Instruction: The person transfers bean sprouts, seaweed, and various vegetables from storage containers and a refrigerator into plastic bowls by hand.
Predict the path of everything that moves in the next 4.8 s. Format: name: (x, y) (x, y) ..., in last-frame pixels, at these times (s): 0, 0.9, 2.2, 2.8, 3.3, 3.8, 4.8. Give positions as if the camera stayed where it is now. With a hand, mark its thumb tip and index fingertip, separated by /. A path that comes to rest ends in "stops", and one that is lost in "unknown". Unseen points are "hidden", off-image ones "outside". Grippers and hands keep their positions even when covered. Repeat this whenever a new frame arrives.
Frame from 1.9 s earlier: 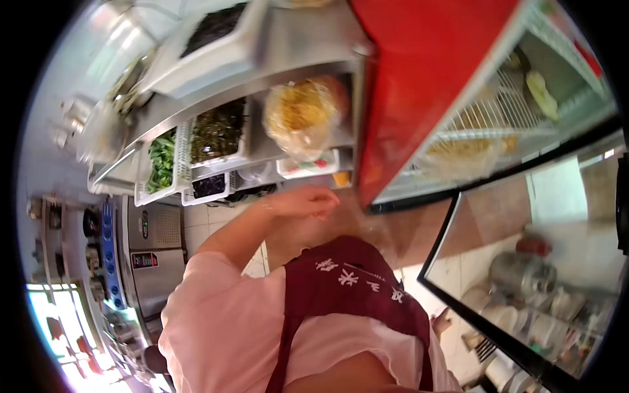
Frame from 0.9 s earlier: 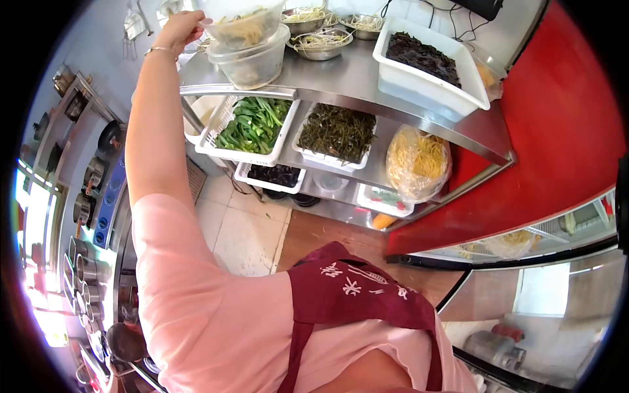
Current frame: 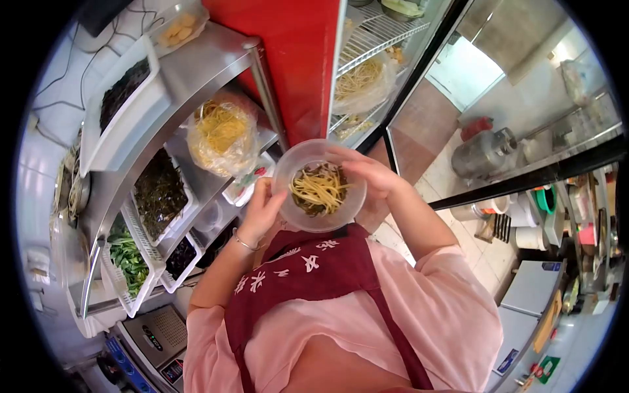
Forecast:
clear plastic bowl: (319, 186) (389, 105) hidden (396, 108) (398, 104) (394, 107) (392, 107)
fish tofu cubes: hidden hidden hidden hidden (413, 72) (391, 118) (391, 119)
left hand: (279, 188)/(280, 179) (369, 100)/(367, 106) unknown
right hand: (343, 162)/(326, 146) (380, 58)/(375, 52) (375, 50)/(372, 49) (369, 48)/(368, 46) (409, 68)/(403, 67) (381, 61)/(377, 55) (389, 60)/(387, 55)

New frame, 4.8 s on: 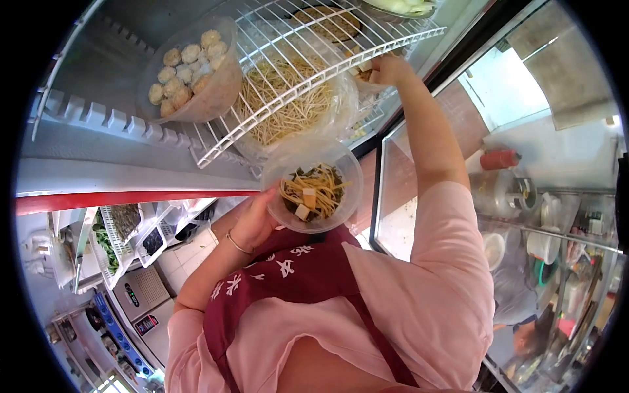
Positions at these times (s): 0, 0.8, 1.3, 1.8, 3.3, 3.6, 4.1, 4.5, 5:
clear plastic bowl: (313, 185) (312, 184) (312, 184) (307, 184) (286, 183) (289, 179) (292, 183) (290, 178) (282, 173)
fish tofu cubes: (307, 202) (306, 201) (306, 201) (302, 202) (280, 213) (281, 211) (284, 210) (282, 206) (277, 199)
white tofu pieces: hidden hidden hidden hidden (263, 190) (265, 186) (266, 183) (265, 180) (261, 175)
meatballs: hidden hidden hidden hidden (184, 52) (186, 25) (287, 189) (268, 205) (263, 198)
right hand: (374, 74)/(375, 65) (355, 66)/(359, 58) (352, 66)/(356, 46) (351, 63)/(352, 48) (194, 55)/(189, 42) (192, 42)/(187, 28) (273, 171)/(249, 140) outside outside

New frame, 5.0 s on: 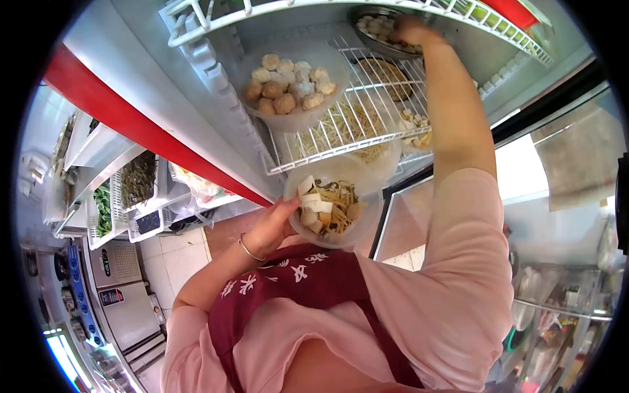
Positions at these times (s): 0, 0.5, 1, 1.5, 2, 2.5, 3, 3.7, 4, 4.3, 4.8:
clear plastic bowl: (331, 201) (345, 195) (336, 194) (358, 196) (347, 198) (344, 199) (343, 200) (338, 207) (331, 210) stops
fish tofu cubes: (320, 222) (333, 220) (324, 217) (345, 219) (336, 224) (333, 224) (331, 227) (327, 234) (320, 237) stops
white tofu pieces: (313, 197) (326, 193) (315, 193) (340, 194) (331, 197) (328, 199) (327, 201) hidden hidden hidden hidden
meatballs: (309, 217) (321, 213) (312, 212) (333, 212) (323, 217) (321, 218) (319, 220) (313, 227) (306, 232) stops
peeled quail eggs: hidden (397, 31) (395, 33) (360, 187) (333, 188) (330, 190) (328, 193) hidden hidden hidden hidden
pale winter melon slices: (453, 76) (453, 76) (453, 76) (453, 76) (449, 68) (440, 66) (442, 70) (319, 205) (313, 209) stops
left hand: (297, 194)/(312, 190) (309, 188)/(328, 186) (301, 188)/(319, 183) (320, 184)/(343, 186) (311, 190)/(331, 189) (309, 193)/(329, 190) (308, 194)/(330, 194) (299, 201)/(322, 201) (293, 207)/(315, 204) stops
right hand: (393, 32)/(398, 30) (398, 32)/(392, 24) (395, 31)/(389, 24) (375, 171)/(363, 145) (455, 81)/(463, 72) (437, 70)/(442, 61) (446, 68)/(440, 55) unknown

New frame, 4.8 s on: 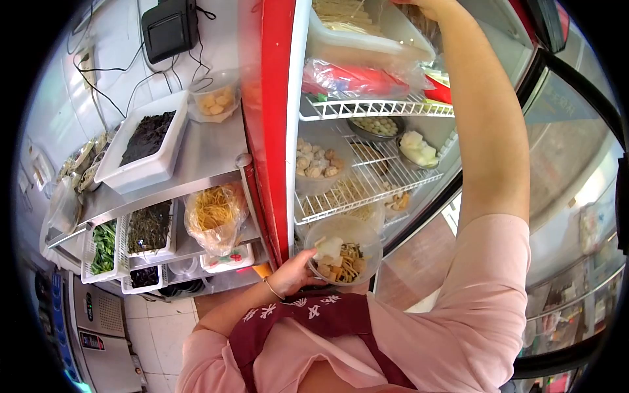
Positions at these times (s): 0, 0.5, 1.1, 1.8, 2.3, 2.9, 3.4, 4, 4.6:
clear plastic bowl: (343, 250) (346, 249) (344, 252) (342, 260) (344, 258) (341, 258) (344, 258) (339, 258) (328, 264)
bunch of enoki mushrooms: (398, 3) (460, 30) (339, 246) (335, 253) (339, 255) (337, 254) (339, 255) (334, 256) (322, 263)
small bunch of enoki mushrooms: hidden hidden hidden hidden hidden (402, 11) (438, 37) (337, 250) (324, 257)
left hand: (315, 248)/(328, 251) (317, 245)/(333, 248) (318, 247)/(331, 248) (314, 253)/(322, 256) (316, 253)/(329, 256) (315, 254)/(328, 256) (316, 251)/(330, 254) (312, 255)/(324, 255) (304, 263)/(312, 263)
right hand: outside (456, 29)/(445, 26) (365, 245)/(361, 234) (455, 145)/(448, 137) (390, 42)/(379, 30) outside (433, 9)/(430, 9) (362, 239)/(357, 231) (327, 206)/(326, 195)

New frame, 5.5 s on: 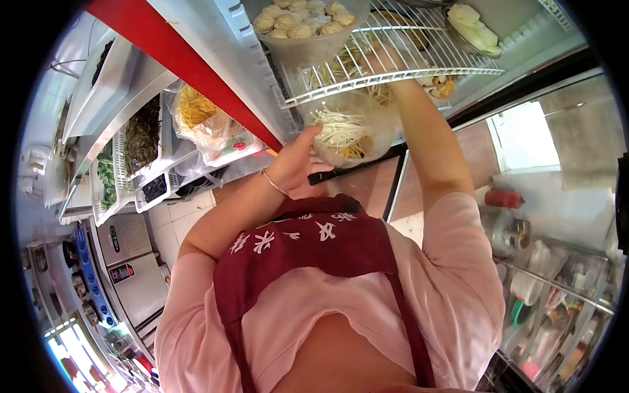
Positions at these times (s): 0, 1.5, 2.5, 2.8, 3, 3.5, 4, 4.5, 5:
clear plastic bowl: (351, 130) (351, 116) (350, 118) (343, 120) (345, 120) (332, 171) (234, 210) (142, 223) (134, 242)
handful of bean sprouts: (374, 67) (349, 99) (347, 118) (335, 118) (334, 118) (323, 174) (223, 220) (141, 229) (133, 242)
left hand: (319, 124)/(332, 132) (325, 112)/(329, 119) (317, 121)/(325, 123) (316, 123)/(323, 123) (319, 121)/(326, 122) (303, 160)/(325, 160) (199, 200)/(228, 195) (129, 235)/(139, 219) (131, 261)/(134, 250)
right hand: (366, 50)/(366, 40) (336, 82)/(338, 69) (370, 66)/(376, 60) (357, 101)/(365, 100) (350, 112)/(354, 103) (351, 168)/(353, 157) (206, 234)/(200, 216) (116, 232)/(109, 230) (103, 181)/(106, 175)

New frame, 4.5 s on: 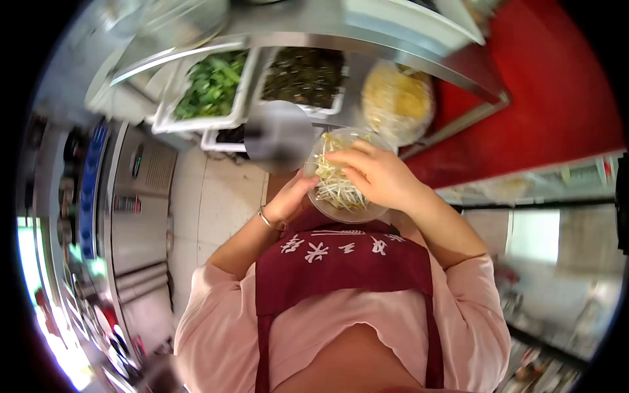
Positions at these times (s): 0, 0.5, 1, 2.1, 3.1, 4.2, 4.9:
clear plastic bowl: (350, 175) (251, 183) (227, 203) (212, 147) (425, 210) hidden hidden
handful of bean sprouts: (340, 180) (248, 182) (224, 202) (208, 155) (424, 211) hidden hidden
bok choy leaves: hidden (218, 80) (218, 71) (203, 139) (427, 204) hidden hidden
left hand: (315, 176)/(328, 165) (229, 206)/(231, 191) (212, 225)/(214, 213) (196, 167)/(203, 159) (405, 194)/(411, 195) (428, 214)/(423, 219) (387, 143)/(387, 141)
right hand: (347, 167)/(332, 156) (223, 82)/(227, 77) (219, 78)/(225, 72) (223, 133)/(214, 128) (476, 220)/(477, 215) (485, 195)/(484, 192) (452, 224)/(448, 226)

